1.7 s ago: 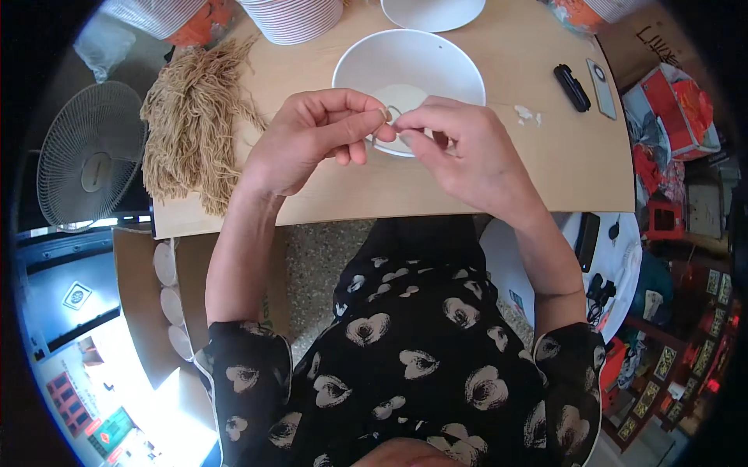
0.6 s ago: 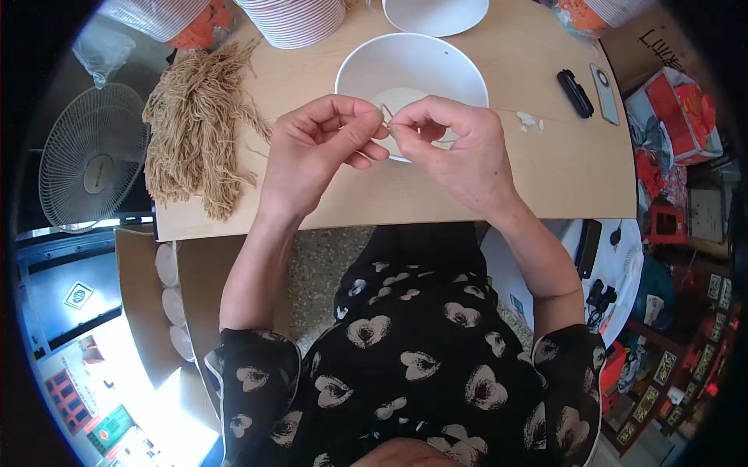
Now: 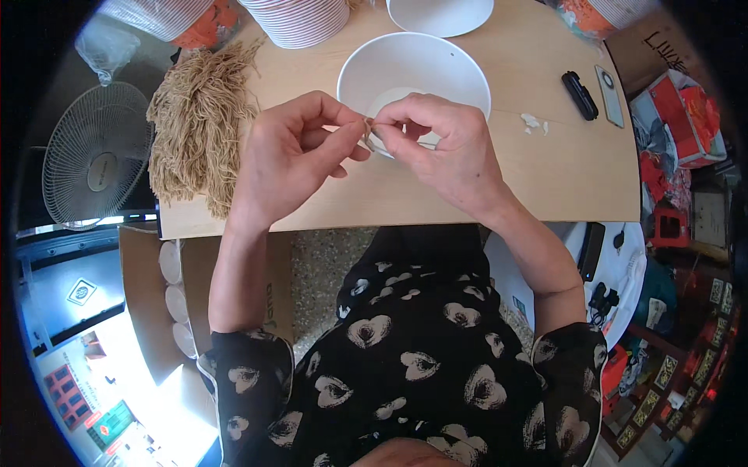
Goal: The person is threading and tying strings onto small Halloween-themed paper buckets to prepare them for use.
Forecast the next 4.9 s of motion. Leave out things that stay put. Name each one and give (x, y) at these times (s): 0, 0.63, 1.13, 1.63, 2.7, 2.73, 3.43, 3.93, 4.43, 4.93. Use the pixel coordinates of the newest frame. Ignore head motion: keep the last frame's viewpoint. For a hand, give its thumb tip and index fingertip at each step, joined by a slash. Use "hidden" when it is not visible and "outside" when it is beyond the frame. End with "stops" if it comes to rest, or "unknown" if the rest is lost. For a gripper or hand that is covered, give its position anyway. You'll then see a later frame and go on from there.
piece of tan twine: (368, 127) (368, 134) (381, 123) (381, 116) (396, 116) (395, 116) (400, 119) (406, 114) (401, 119) (396, 128)
left hand: (361, 127)/(361, 129) (355, 139)/(353, 135) (361, 111)/(364, 107) (368, 112)/(370, 109) (381, 104)/(394, 105) (382, 104)/(394, 106) (390, 111)/(396, 111) (399, 127)/(403, 113) (389, 125)/(395, 115) (390, 130)/(390, 118)
right hand: (386, 129)/(387, 127) (374, 130)/(370, 125) (393, 133)/(392, 133) (396, 119)/(392, 111) (408, 119)/(408, 108) (408, 120)/(409, 109) (409, 123)/(411, 115) (412, 116)/(412, 113) (416, 113)/(411, 105) (410, 128)/(406, 121)

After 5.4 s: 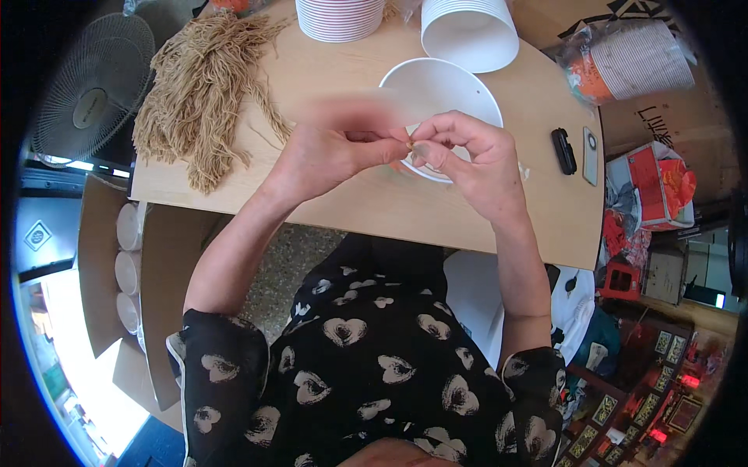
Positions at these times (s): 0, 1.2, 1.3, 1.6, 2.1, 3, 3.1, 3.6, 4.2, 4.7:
orange Halloween paper bucket with white inside: (437, 110) (437, 110) (437, 110) (437, 110) (437, 110) (439, 138) (404, 138) (397, 94) (395, 86) (395, 86)
piece of tan twine: (411, 145) (422, 139) (422, 140) (421, 132) (427, 132) (435, 190) (439, 210) (436, 165) (444, 143) (444, 174)
left hand: (402, 150)/(401, 141) (409, 147)/(410, 124) (409, 149)/(410, 123) (409, 145)/(414, 121) (409, 140)/(414, 133) (401, 98)/(405, 80) (403, 76)/(416, 67) (455, 43)/(475, 39) (406, 196)/(430, 199) (370, 171)/(379, 155)
right hand: (420, 148)/(414, 133) (433, 131)/(427, 133) (436, 129)/(430, 132) (442, 118)/(441, 113) (443, 138)/(435, 143) (456, 213)/(449, 208) (454, 232)/(449, 225) (449, 237)/(443, 243) (437, 214)/(425, 203) (439, 229)/(427, 221)

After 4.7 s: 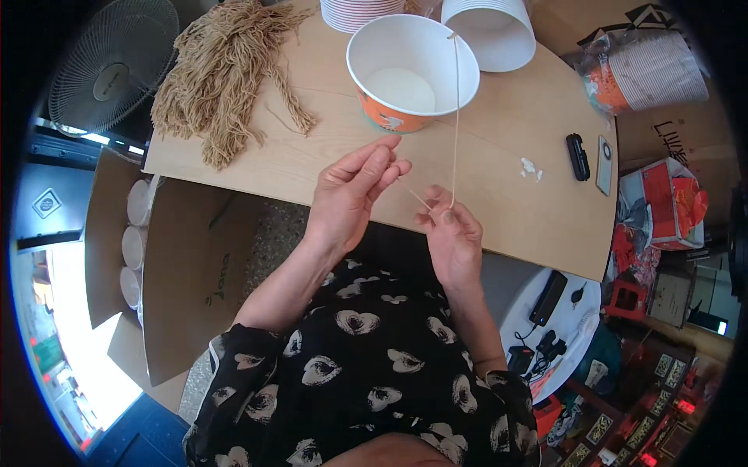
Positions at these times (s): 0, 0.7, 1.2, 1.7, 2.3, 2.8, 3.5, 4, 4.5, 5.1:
piece of tan twine: (455, 163) (388, 108) (378, 98) (381, 100) (377, 99) (379, 101) (367, 106) (384, 79) (404, 70) (424, 71)
left hand: (381, 155)/(391, 140) (360, 122)/(364, 113) (367, 109)/(368, 97) (373, 106)/(360, 92) (375, 99)/(363, 90) (372, 102)/(362, 92) (356, 136)/(357, 133) (383, 94)/(392, 90) (393, 62)/(393, 62) (401, 74)/(398, 86)
right hand: (447, 218)/(435, 209) (398, 111)/(397, 97) (396, 111)/(398, 96) (394, 110)/(396, 96) (394, 99)/(393, 90) (389, 93)/(383, 92) (392, 73)/(389, 77) (386, 72)/(383, 78) (405, 59)/(400, 73) (471, 48)/(465, 38)

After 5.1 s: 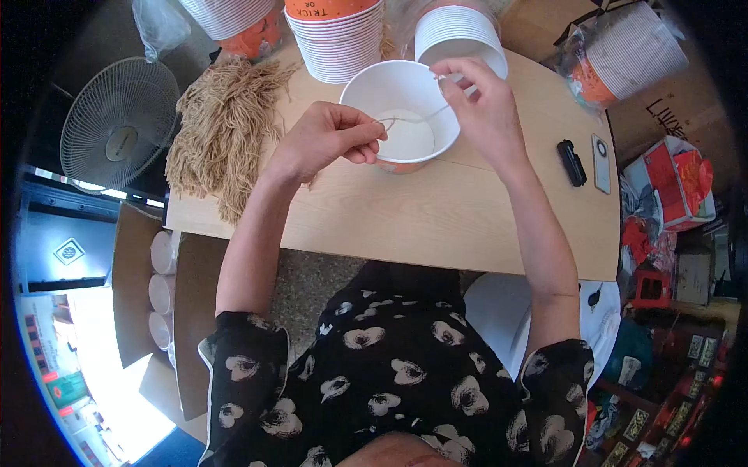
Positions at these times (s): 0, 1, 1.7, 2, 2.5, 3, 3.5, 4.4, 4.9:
piece of tan twine: (403, 119) (410, 134) (412, 123) (403, 129) (416, 115) (409, 117) (407, 118) (407, 122) (409, 126)
left hand: (382, 126)/(382, 137) (397, 131)/(396, 142) (397, 129)/(397, 144) (403, 120)/(411, 137) (402, 123)/(413, 127) (402, 124)/(405, 108) (396, 127)/(399, 118) (395, 123)/(401, 125) (398, 125)/(401, 126)
right hand: (442, 89)/(436, 79) (431, 130)/(427, 133) (425, 134)/(426, 130) (424, 124)/(423, 125) (430, 108)/(426, 105) (414, 111)/(415, 112) (417, 108)/(411, 111) (404, 143)/(414, 131) (413, 140)/(416, 136)

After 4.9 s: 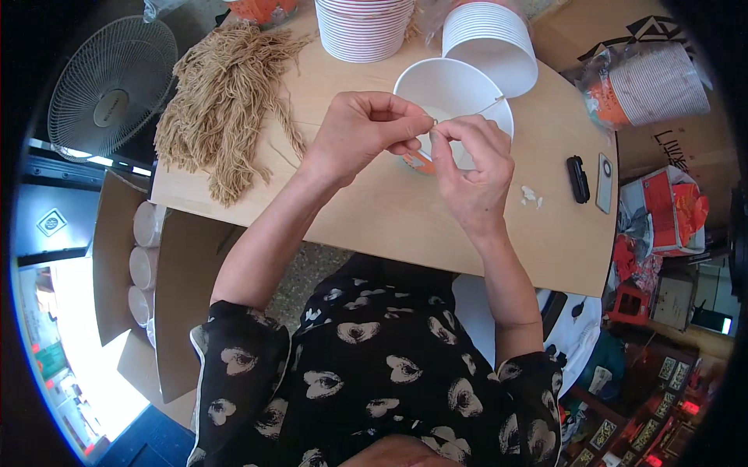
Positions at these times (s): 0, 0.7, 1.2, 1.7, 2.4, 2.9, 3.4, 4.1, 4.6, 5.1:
piece of tan twine: (435, 123) (431, 127) (434, 129) (437, 139) (434, 134) (434, 135) (428, 142) (429, 143) (437, 143) (443, 145)
left hand: (423, 120)/(424, 121) (423, 130)/(423, 124) (428, 136)/(426, 128) (425, 135)/(425, 131) (426, 141)/(429, 131) (424, 138)/(427, 133) (422, 142)/(422, 133) (425, 150)/(423, 140) (423, 149)/(421, 144) (427, 149)/(426, 133)
right hand: (437, 138)/(441, 135) (440, 136)/(441, 135) (443, 131)/(442, 133) (455, 125)/(448, 119) (439, 137)/(437, 134) (445, 127)/(437, 129) (436, 141)/(431, 130) (436, 139)/(427, 129) (450, 129)/(444, 133) (451, 131)/(449, 139)

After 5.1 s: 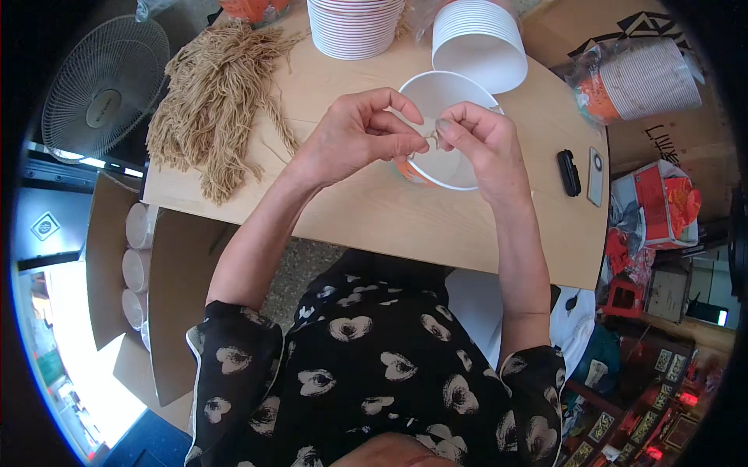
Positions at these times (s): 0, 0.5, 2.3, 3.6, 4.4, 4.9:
orange Halloween paper bucket with white inside: (446, 131) (446, 131) (443, 172) outside outside outside
piece of tan twine: (432, 138) (435, 137) (384, 146) hidden hidden hidden
left hand: (417, 142)/(416, 127) (416, 144)/(417, 122) (387, 115)/(384, 112) unknown
right hand: (440, 124)/(438, 132) (446, 115)/(444, 120) (468, 127)/(459, 126) outside outside unknown

